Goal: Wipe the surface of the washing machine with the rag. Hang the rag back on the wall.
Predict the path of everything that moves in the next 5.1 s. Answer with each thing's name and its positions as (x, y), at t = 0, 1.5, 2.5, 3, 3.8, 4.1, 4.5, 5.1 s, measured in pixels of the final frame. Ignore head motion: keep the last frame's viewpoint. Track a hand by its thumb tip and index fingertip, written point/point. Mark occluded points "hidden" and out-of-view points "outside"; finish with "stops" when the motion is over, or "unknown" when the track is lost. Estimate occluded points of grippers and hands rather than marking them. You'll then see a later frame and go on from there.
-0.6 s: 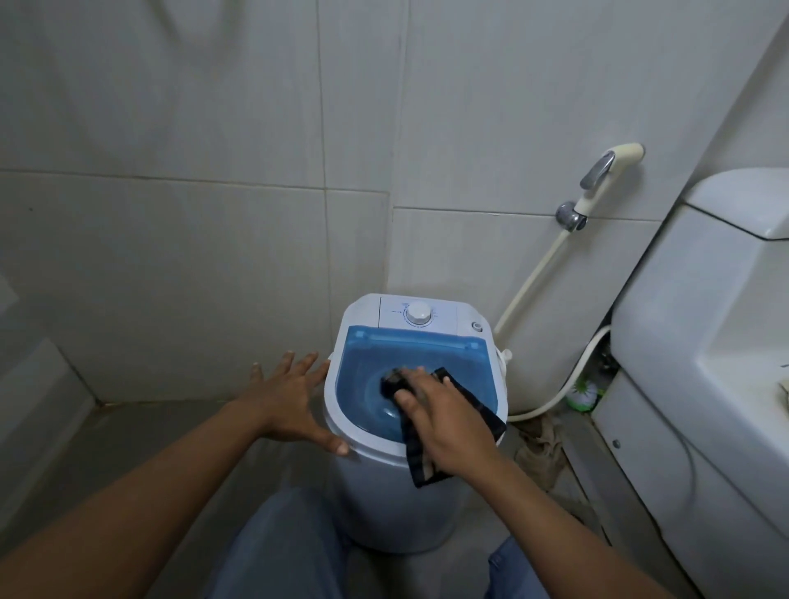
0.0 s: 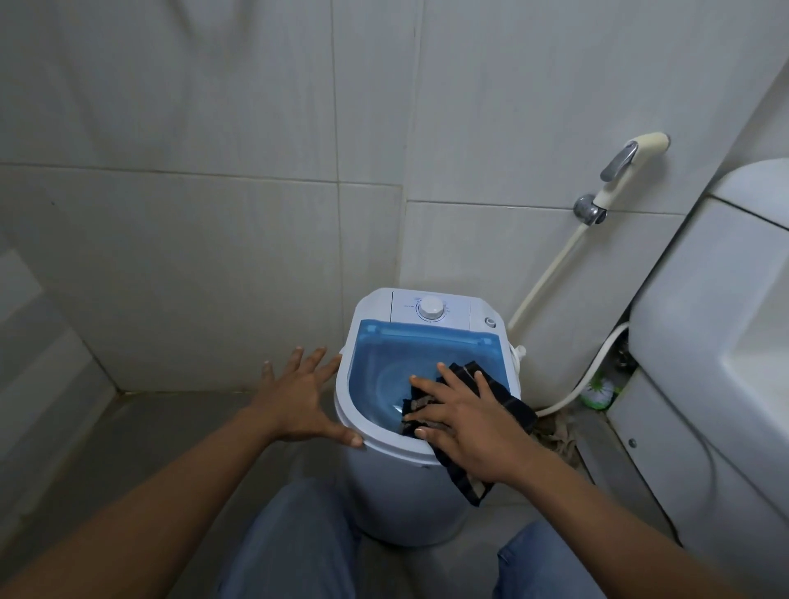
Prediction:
black striped rag: (469, 420) (474, 419) (471, 416) (489, 414) (487, 341) (483, 331) (461, 310) (428, 270)
left hand: (361, 441)/(342, 349) (362, 442)/(342, 350) (361, 441)/(340, 351) (361, 439)/(340, 351) (361, 443)/(339, 351) (359, 436)/(333, 339) (443, 343)/(418, 296) (412, 264)/(424, 236)
right hand: (418, 425)/(405, 412) (427, 413)/(416, 407) (406, 392)/(416, 402) (447, 374)/(452, 388) (493, 342)/(496, 321) (479, 305)/(479, 293) (475, 268)/(449, 292) (447, 254)/(436, 254)

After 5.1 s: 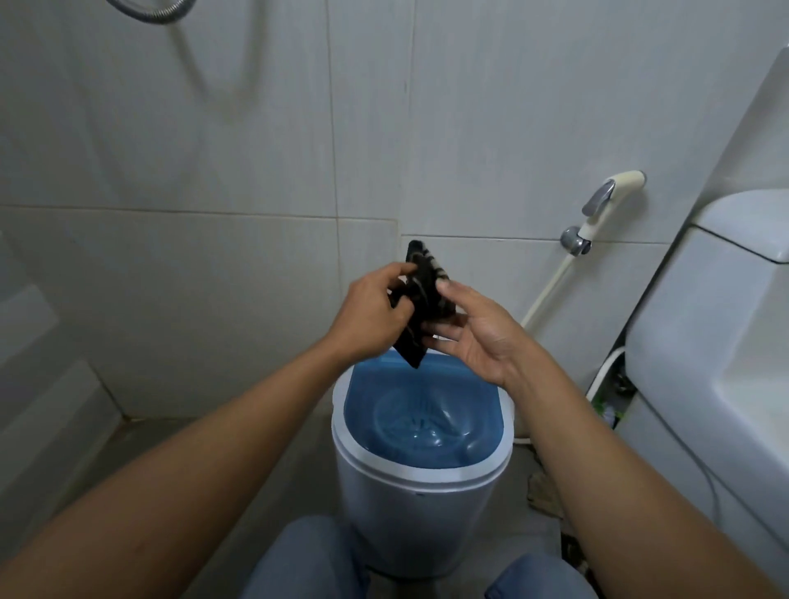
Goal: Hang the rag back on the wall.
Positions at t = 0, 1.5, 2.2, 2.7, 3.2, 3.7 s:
black striped rag: (418, 303) (320, 49) hidden outside outside outside
left hand: (403, 298)/(414, 270) (272, 7)/outside unknown
right hand: (435, 288)/(425, 287) (377, 14)/(357, 23) unknown

